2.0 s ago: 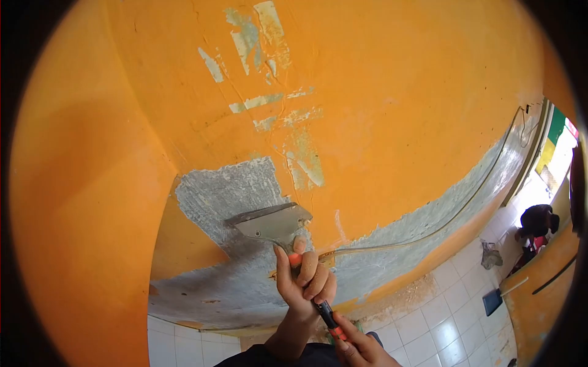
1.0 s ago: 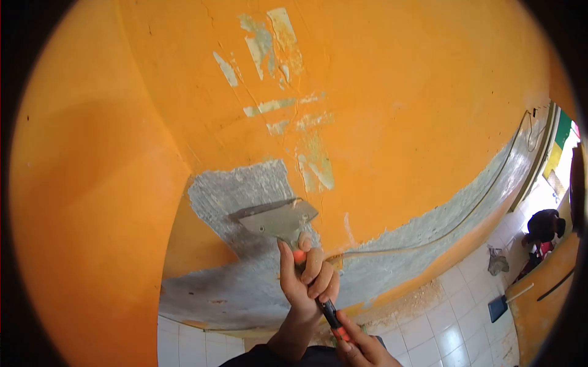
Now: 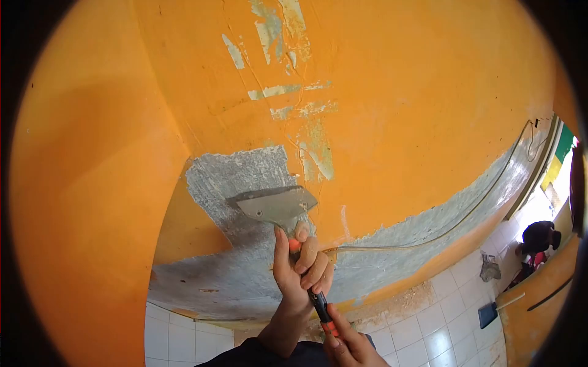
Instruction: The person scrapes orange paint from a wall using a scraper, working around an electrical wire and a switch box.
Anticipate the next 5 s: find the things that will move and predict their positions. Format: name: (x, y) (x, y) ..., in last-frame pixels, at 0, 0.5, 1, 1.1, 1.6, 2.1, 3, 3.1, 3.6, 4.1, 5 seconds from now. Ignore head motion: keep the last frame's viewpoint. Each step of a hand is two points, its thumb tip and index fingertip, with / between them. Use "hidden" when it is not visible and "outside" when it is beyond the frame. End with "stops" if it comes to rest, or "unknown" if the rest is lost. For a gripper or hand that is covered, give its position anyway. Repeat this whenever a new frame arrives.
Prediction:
wide metal scraper with orange and black handle: (294, 244) (291, 242) (291, 240) (287, 229) (286, 226) (281, 218) (311, 270) (316, 277) (316, 281) (316, 278) (312, 269)
left hand: (273, 227)/(302, 234) (270, 226)/(299, 236) (269, 220)/(299, 229) (267, 219)/(295, 228) (267, 209)/(298, 216) (261, 203)/(294, 208) (294, 259)/(318, 266) (302, 267)/(322, 274) (304, 272)/(322, 278) (303, 268)/(323, 275) (297, 258)/(319, 266)
right hand: (334, 338)/(334, 303) (330, 340)/(328, 304) (336, 340)/(330, 303) (334, 340)/(328, 302) (334, 337)/(330, 300) (336, 335)/(331, 293) (334, 325)/(331, 321) (333, 327)/(330, 328) (334, 324)/(334, 332) stops

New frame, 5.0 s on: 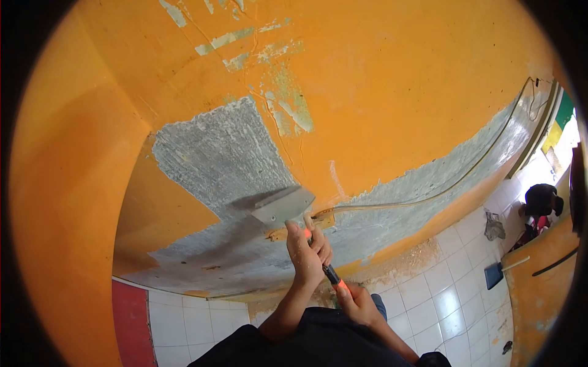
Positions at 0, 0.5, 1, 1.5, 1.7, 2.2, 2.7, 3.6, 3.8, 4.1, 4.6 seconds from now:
wide metal scraper with orange and black handle: (307, 234) (302, 230) (297, 223) (296, 224) (297, 224) (294, 218) (296, 220) (291, 216) (291, 216) (291, 218) (286, 215)
left hand: (287, 225)/(313, 231) (279, 220)/(309, 225) (272, 215)/(305, 223) (270, 214)/(303, 221) (268, 213)/(302, 221) (265, 206)/(301, 214) (267, 210)/(301, 218) (261, 205)/(297, 210) (261, 206)/(297, 212) (260, 203)/(296, 212) (259, 199)/(294, 209)
right hand: (340, 290)/(339, 301) (339, 294)/(340, 303) (333, 294)/(337, 297) (333, 296)/(334, 298) (332, 291)/(333, 293) (327, 286)/(330, 288) (329, 293)/(332, 295) (330, 291)/(332, 292) (330, 295)/(331, 298) (329, 297)/(326, 294) (327, 299)/(324, 292)

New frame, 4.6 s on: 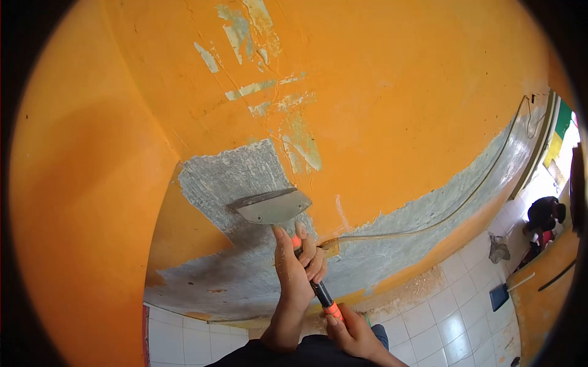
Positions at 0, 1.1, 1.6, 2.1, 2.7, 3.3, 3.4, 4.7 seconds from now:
wide metal scraper with orange and black handle: (296, 242) (298, 240) (292, 241) (288, 236) (287, 230) (282, 224) (282, 224) (290, 221)
left hand: (274, 227)/(304, 236) (277, 230)/(304, 231) (271, 228)/(298, 230) (268, 224)/(295, 225) (266, 217)/(293, 217) (261, 213)/(292, 212) (261, 215)/(291, 216) (267, 211)/(300, 207)
right hand: (330, 318)/(328, 313) (344, 320)/(337, 293) (336, 321)/(331, 294) (328, 323)/(327, 291) (331, 323)/(329, 290) (330, 323)/(325, 288) (331, 326)/(322, 292) (347, 315)/(340, 279)

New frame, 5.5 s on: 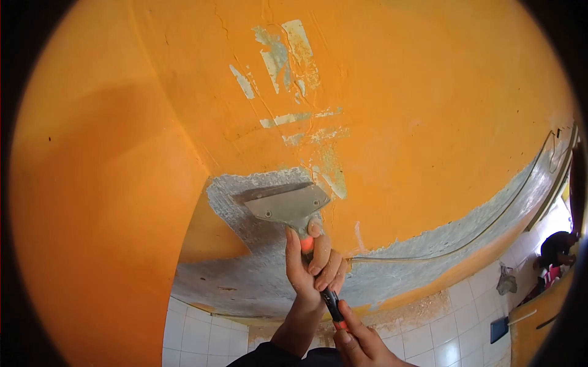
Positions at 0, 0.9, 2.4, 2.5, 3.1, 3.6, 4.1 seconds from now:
wide metal scraper with orange and black handle: (307, 243) (301, 236) (329, 285) (329, 286) (329, 289) (325, 290) (329, 286)
left hand: (285, 231)/(316, 232) (281, 223)/(313, 226) (318, 275)/(336, 287) (321, 280)/(336, 286) (320, 281)/(333, 289) (319, 280)/(328, 289) (325, 272)/(334, 281)
right hand: (346, 336)/(346, 299) (334, 337)/(332, 302) (338, 330)/(338, 332) (339, 329)/(339, 333) (339, 331)/(339, 335) (329, 331)/(327, 338) (330, 326)/(329, 330)

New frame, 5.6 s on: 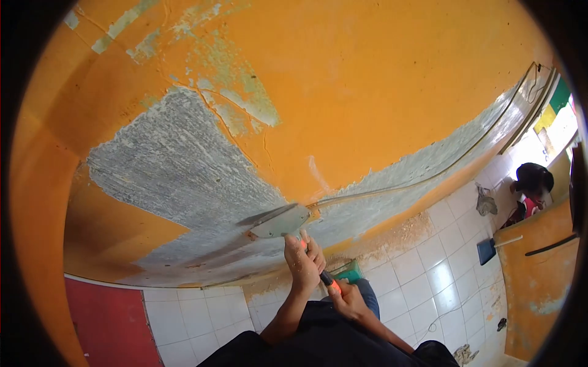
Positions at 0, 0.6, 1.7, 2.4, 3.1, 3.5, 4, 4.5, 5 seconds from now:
wide metal scraper with orange and black handle: (303, 245) (302, 243) (301, 243) (296, 245) (295, 248) (295, 248) (287, 245) stops
left hand: (284, 236)/(307, 243) (284, 239)/(307, 244) (283, 237)/(307, 243) (272, 236)/(302, 241) (270, 240)/(301, 247) (271, 239)/(302, 245) (263, 236)/(295, 242) stops
right hand: (329, 289)/(333, 293) (331, 287)/(334, 292) (333, 289)/(338, 297) (332, 297)/(326, 277) (330, 303)/(329, 278) (328, 299)/(326, 275) (329, 301)/(327, 276) (330, 305)/(329, 279) (326, 306)/(325, 281)

